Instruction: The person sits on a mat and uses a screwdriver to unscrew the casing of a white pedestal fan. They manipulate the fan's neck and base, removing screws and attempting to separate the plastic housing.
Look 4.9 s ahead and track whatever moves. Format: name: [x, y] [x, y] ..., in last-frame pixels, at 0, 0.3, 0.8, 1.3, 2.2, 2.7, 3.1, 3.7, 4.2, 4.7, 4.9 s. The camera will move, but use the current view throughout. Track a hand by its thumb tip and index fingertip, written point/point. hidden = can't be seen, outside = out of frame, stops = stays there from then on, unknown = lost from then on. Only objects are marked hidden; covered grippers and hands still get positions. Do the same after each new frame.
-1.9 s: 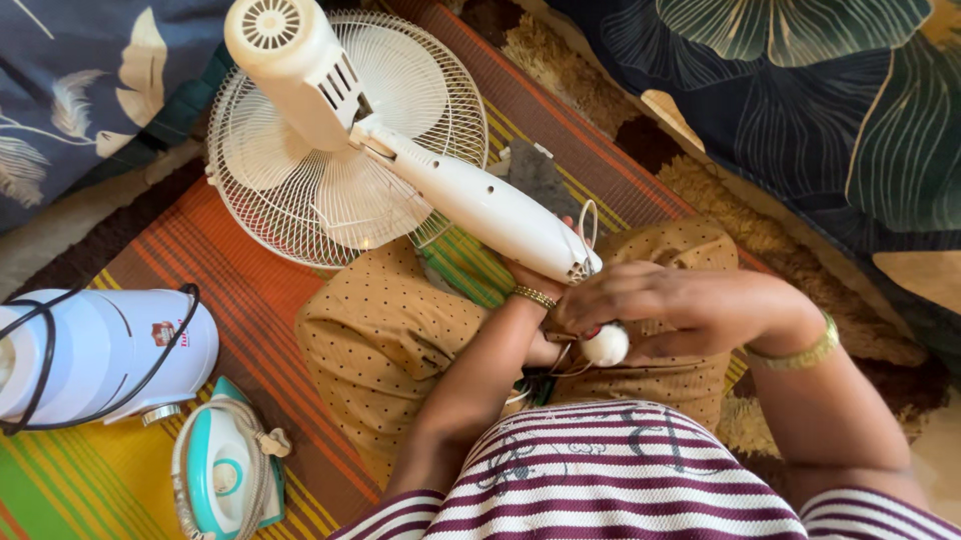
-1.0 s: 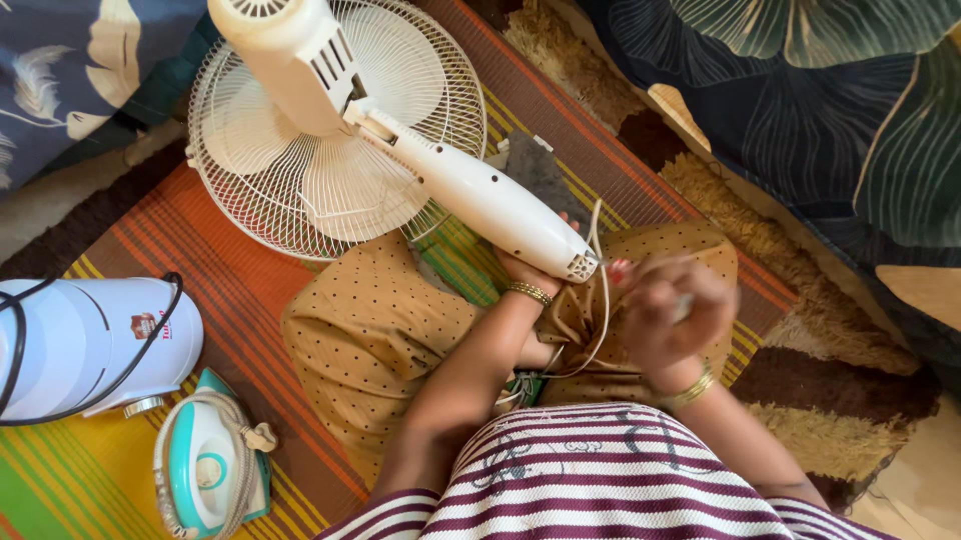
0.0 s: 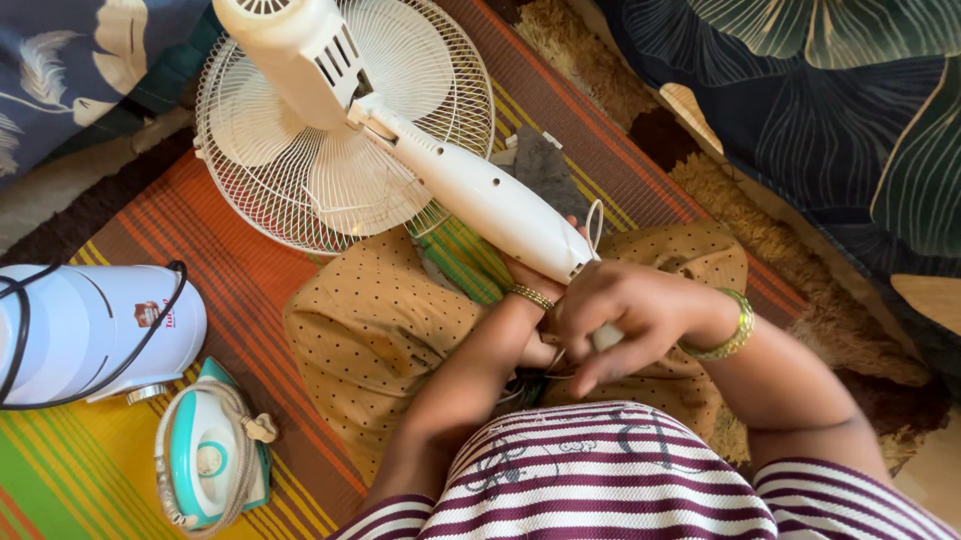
white pedestal fan: [387, 127] [390, 130] [404, 134] [402, 131] [406, 136] [408, 129] stops
red and white screwdriver: [598, 328] [646, 284] [622, 330] [774, 348] [537, 285] [526, 284] [507, 275] [518, 285] [539, 276] [529, 286] [546, 265]
left hand: [501, 226]/[555, 217] [500, 228]/[552, 212] [519, 223]/[561, 213] [525, 220]/[570, 210] [525, 213]/[572, 198] [526, 215]/[574, 198] [529, 215]/[578, 201] [533, 214]/[582, 206] stops
right hand: [588, 391]/[601, 363] [661, 282]/[659, 294] [597, 337]/[620, 312] outside/[916, 432] [522, 293]/[530, 288] [518, 291]/[525, 283] [523, 318]/[487, 313] [519, 327]/[498, 304] [523, 301]/[559, 274] [551, 338]/[513, 314] [518, 285]/[563, 264]

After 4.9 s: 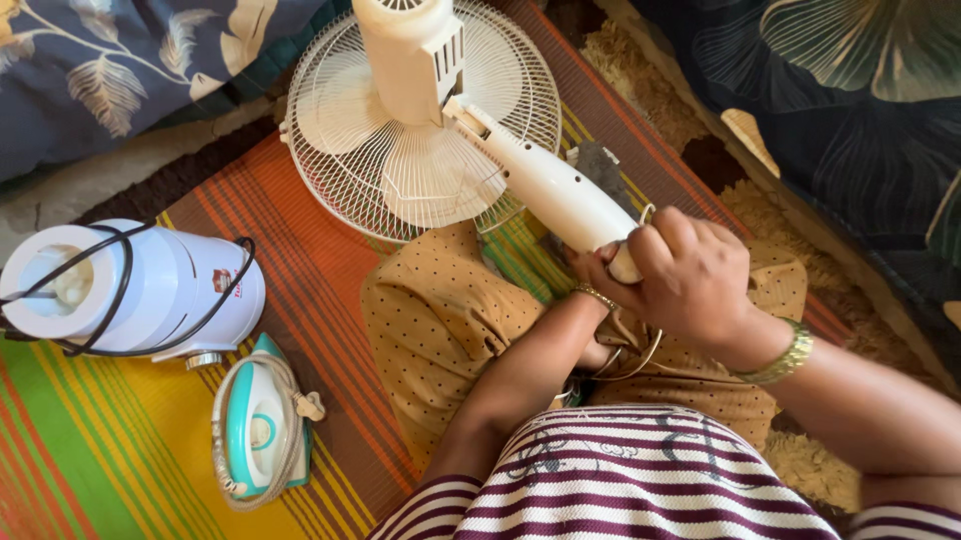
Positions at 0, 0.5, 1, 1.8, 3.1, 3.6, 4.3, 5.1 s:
red and white screwdriver: [617, 260] [607, 279] [595, 301] [577, 333] [604, 274] [564, 336] [604, 285] [540, 332]
left hand: [581, 225]/[632, 223] [578, 228]/[628, 228] [567, 233]/[618, 230] [565, 235]/[615, 230] [563, 233]/[611, 226] [555, 238]/[603, 229] [561, 236]/[607, 225] [549, 232]/[594, 217]
right hand: [586, 276]/[636, 260] [608, 337]/[573, 322] [584, 336]/[570, 310] [584, 359]/[548, 337] [559, 291]/[602, 255] [582, 363]/[532, 354] [581, 319]/[591, 269] [548, 377]/[504, 361]

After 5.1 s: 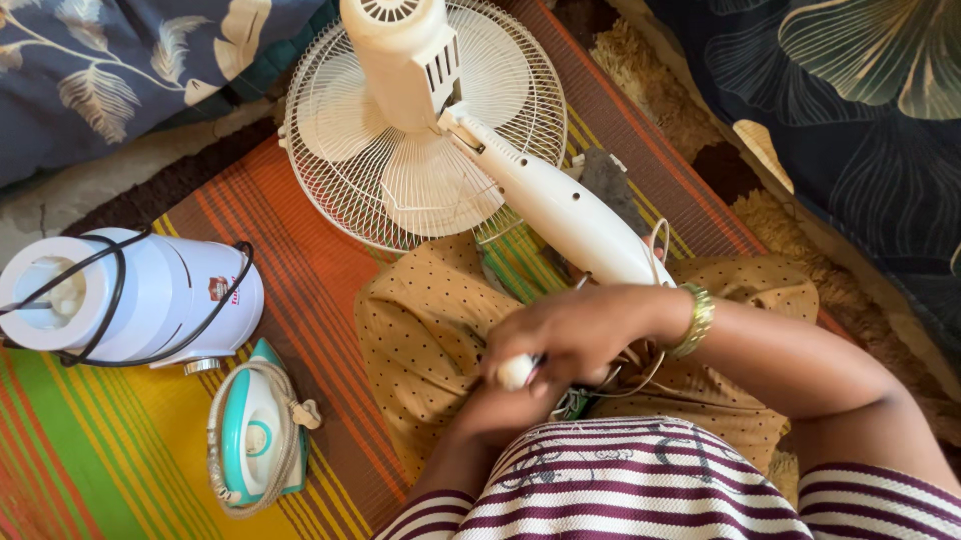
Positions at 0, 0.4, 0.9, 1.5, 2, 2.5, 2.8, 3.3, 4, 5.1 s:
red and white screwdriver: [532, 355] [623, 283] [603, 270] [603, 284] [613, 255] [629, 254] [630, 265] [628, 274] [627, 280] [624, 286]
left hand: [554, 237]/[602, 222] [559, 232]/[605, 215] [560, 232]/[605, 210] [563, 234]/[608, 213] [606, 246]/[628, 226] [653, 253]/[632, 232] [661, 256]/[642, 236] [655, 258]/[645, 242] [646, 254]/[647, 248] [637, 258]/[637, 257]
right hand: [539, 402]/[493, 385] [585, 296]/[624, 265] [653, 304]/[586, 269] [649, 322]/[566, 279] [646, 257]/[641, 233] [670, 283]/[650, 228] [680, 292]/[633, 263] [741, 322]/[630, 280] [675, 318]/[626, 282] [649, 305]/[632, 276]

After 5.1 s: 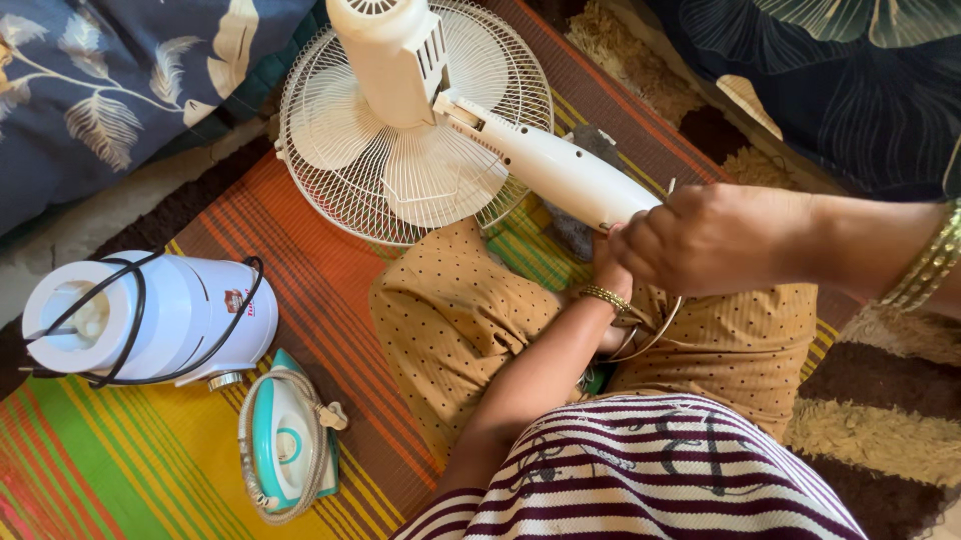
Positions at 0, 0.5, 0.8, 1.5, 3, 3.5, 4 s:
left hand: [632, 221]/[631, 220] [625, 226]/[623, 231] [633, 223]/[631, 228] [622, 220]/[624, 215] [630, 220]/[641, 220] [631, 234]/[610, 209] [626, 221]/[634, 213]
right hand: [648, 246]/[628, 221] [662, 252]/[615, 255] [636, 258]/[630, 228] [663, 256]/[636, 234] [646, 258]/[617, 244] [618, 234]/[664, 202] [658, 258]/[625, 241]

